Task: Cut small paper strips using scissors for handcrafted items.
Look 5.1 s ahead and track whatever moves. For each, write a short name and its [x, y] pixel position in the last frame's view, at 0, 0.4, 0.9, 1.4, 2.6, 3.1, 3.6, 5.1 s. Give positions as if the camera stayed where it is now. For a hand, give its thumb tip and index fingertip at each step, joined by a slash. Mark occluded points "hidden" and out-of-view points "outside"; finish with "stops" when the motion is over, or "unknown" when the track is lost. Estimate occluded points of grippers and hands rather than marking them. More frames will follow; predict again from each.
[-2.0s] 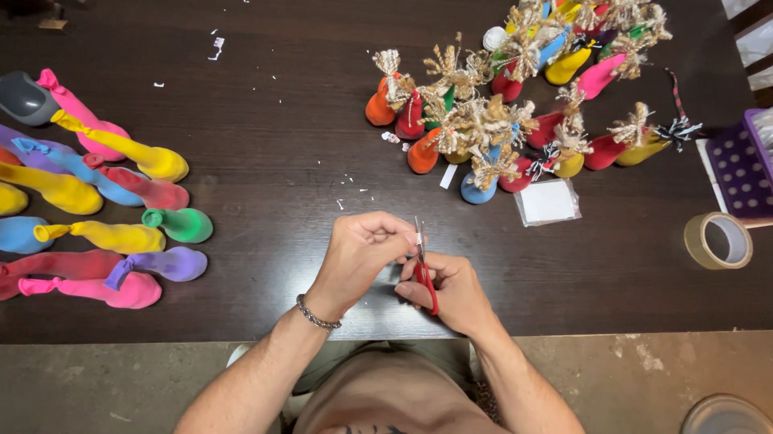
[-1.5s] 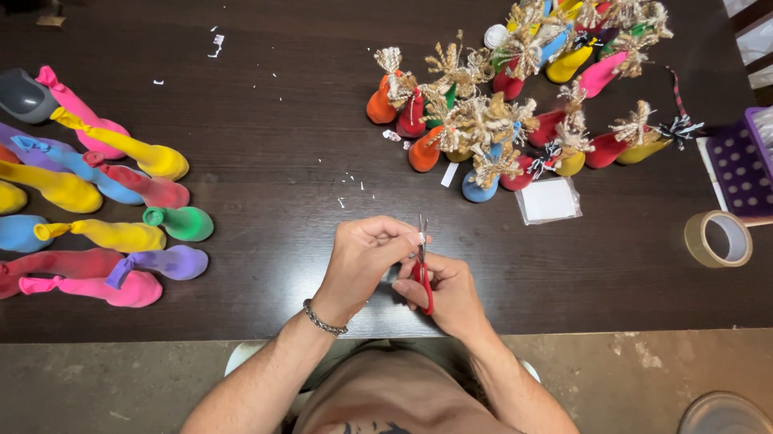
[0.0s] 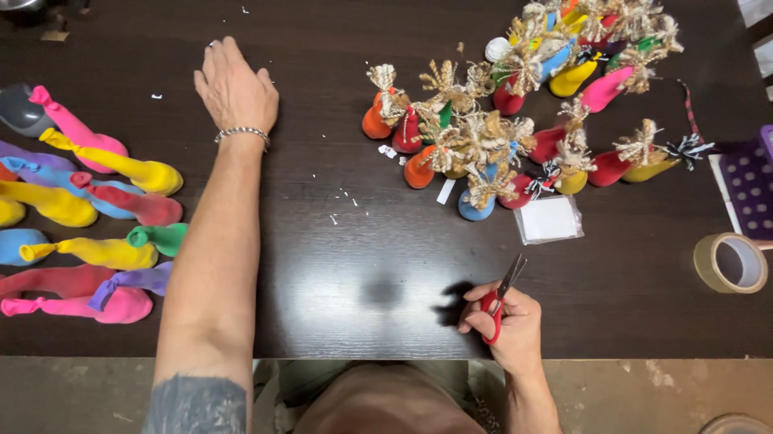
red-handled scissors: [498, 299] [498, 303] [494, 309] [481, 298] [444, 315] [445, 303] stops
small white paper piece: hidden hidden [342, 360] hidden [451, 295] [448, 294] [443, 301] [435, 283]
thin bent paper scrap: hidden [289, 160] [252, 138] stops
left hand: [261, 75]/[228, 40] [317, 203]/[309, 168] [337, 372]/[350, 362] [417, 309]/[403, 288] [437, 277]/[438, 289] [444, 279]/[444, 292] [441, 283]/[439, 297] [434, 271]/[424, 249]
right hand: [466, 311]/[469, 300] [464, 314]/[469, 305] [463, 320]/[468, 309] [444, 307]/[451, 296] [411, 342]/[418, 310] [412, 325]/[431, 322] [412, 327]/[430, 317] [421, 332]/[426, 316]

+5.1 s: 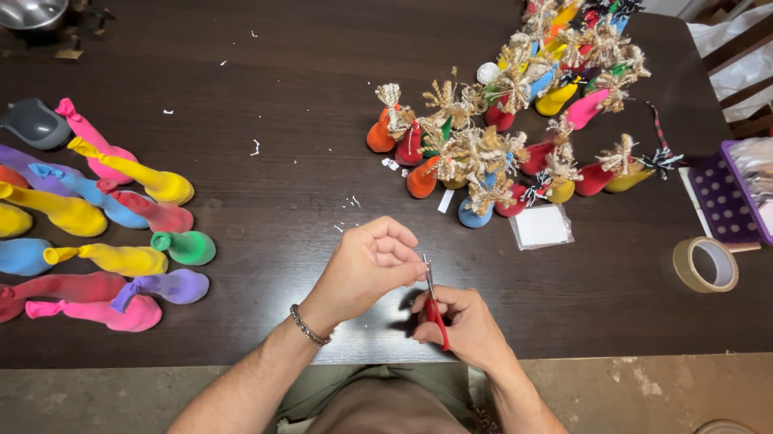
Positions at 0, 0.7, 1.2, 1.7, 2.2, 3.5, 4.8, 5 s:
left hand: [423, 270]/[413, 250] [420, 268]/[406, 245] [415, 264]/[402, 240] [417, 271]/[401, 251] [418, 271]/[400, 256] [412, 277]/[402, 247] [406, 279]/[412, 276] [413, 287]/[419, 282]
right hand: [411, 333]/[416, 317] [406, 329]/[412, 317] [401, 326]/[425, 326] [403, 326]/[418, 324] [402, 318]/[421, 325] [405, 343]/[408, 315] [400, 341]/[409, 319] [400, 339]/[408, 319]

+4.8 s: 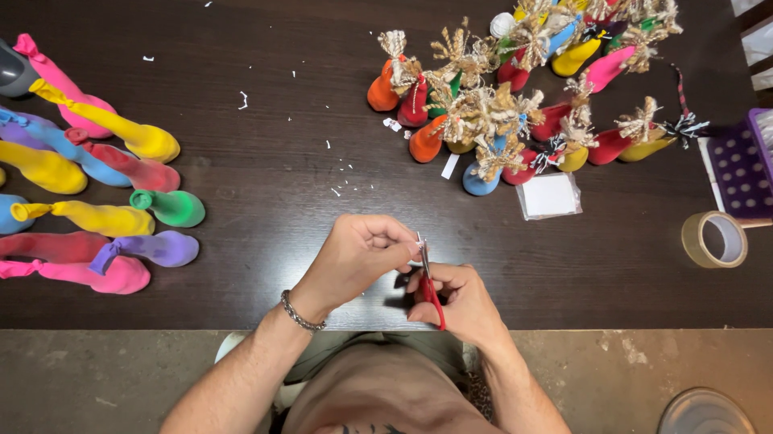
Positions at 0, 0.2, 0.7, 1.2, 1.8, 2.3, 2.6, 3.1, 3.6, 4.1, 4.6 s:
left hand: [412, 253]/[417, 250] [418, 261]/[425, 256] [418, 262]/[426, 258] [413, 255]/[419, 252] [410, 249]/[415, 248] [411, 256]/[415, 256] [410, 254]/[416, 251] [409, 254]/[415, 252] [407, 249]/[415, 246] [405, 249]/[410, 238] [404, 245]/[409, 227]

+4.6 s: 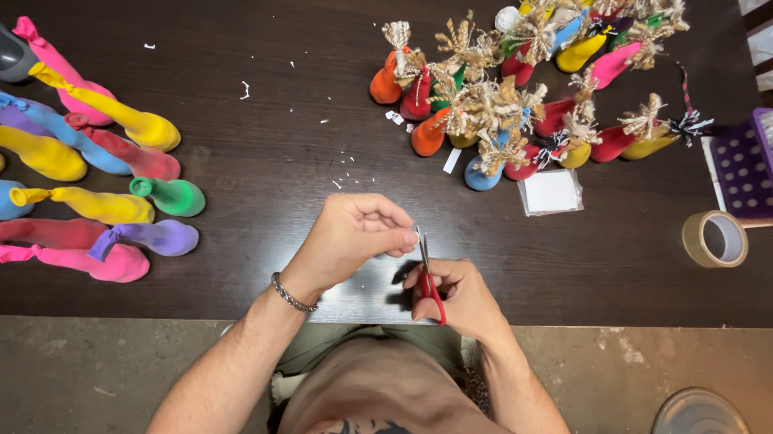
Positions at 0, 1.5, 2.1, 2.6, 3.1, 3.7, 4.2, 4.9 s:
red-handled scissors: [428, 277] [425, 274] [425, 274] [427, 276] [423, 276] [420, 278] [488, 285] [516, 274]
small white paper piece: [417, 237] [416, 242] [418, 243] [419, 245] [414, 248] [408, 250] [401, 234] [397, 121]
left hand: [408, 241]/[413, 223] [410, 243]/[407, 208] [411, 243]/[407, 211] [411, 247]/[407, 218] [409, 252]/[407, 219] [405, 249]/[403, 213] [392, 237]/[397, 210] [388, 141]/[392, 131]
right hand: [405, 314]/[406, 285] [400, 307]/[406, 287] [398, 305]/[408, 288] [398, 302]/[408, 290] [397, 304]/[410, 295] [394, 306]/[413, 303] [458, 316]/[456, 266] [480, 291]/[483, 270]

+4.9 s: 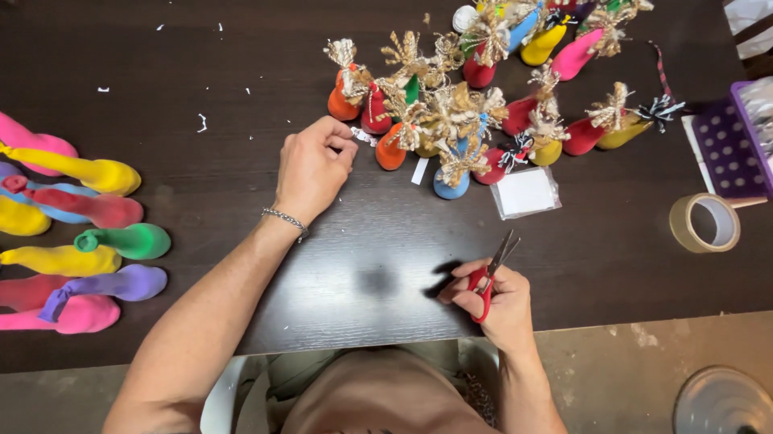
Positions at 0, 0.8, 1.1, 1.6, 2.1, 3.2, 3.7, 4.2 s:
red-handled scissors: [488, 275] [503, 279] [480, 285] [417, 295] [417, 291] [420, 279] stops
white paper strip: [419, 171] [402, 314] [409, 293] [421, 254] [419, 256] [280, 143] stops
left hand: [349, 152]/[351, 141] [375, 339]/[395, 331] [373, 304]/[371, 300] [404, 260]/[398, 248] [401, 262]/[389, 254] [409, 245]/[412, 234] [407, 249]/[413, 237] [405, 242]/[399, 223]
right hand: [451, 296]/[456, 273] [471, 293]/[467, 277] [445, 304]/[452, 283] [392, 324]/[396, 302] [391, 315]/[398, 304] [393, 310]/[397, 291] [396, 306]/[401, 294] [394, 308]/[400, 298]

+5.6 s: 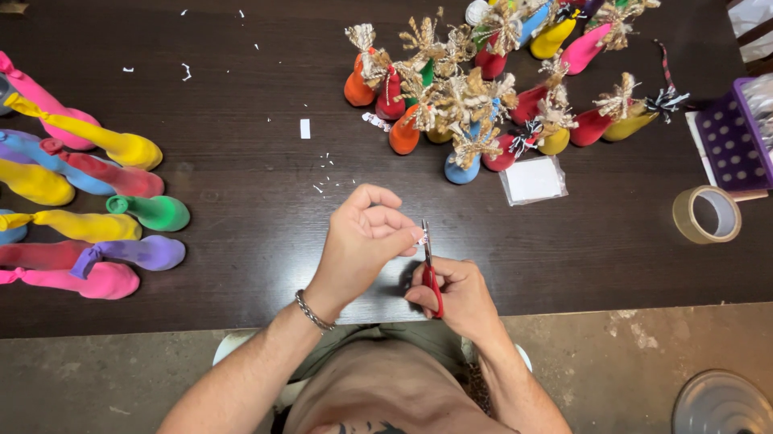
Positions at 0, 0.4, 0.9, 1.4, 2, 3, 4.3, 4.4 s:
small printed paper cutout: [422, 239] [417, 233] [416, 228] [412, 228] [421, 234] [411, 226] [423, 235] [422, 235]
left hand: [416, 233]/[399, 207] [413, 225]/[400, 196] [411, 233]/[417, 230] [406, 232]/[408, 225] [420, 239]/[418, 225] [408, 230]/[410, 217] [421, 239]/[416, 233] [418, 240]/[417, 232]
right hand: [399, 291]/[413, 293] [397, 292]/[414, 294] [397, 294]/[412, 294] [406, 292]/[413, 287] [399, 303]/[406, 281] [403, 313]/[407, 283] [397, 296]/[408, 285] [398, 297]/[408, 285]

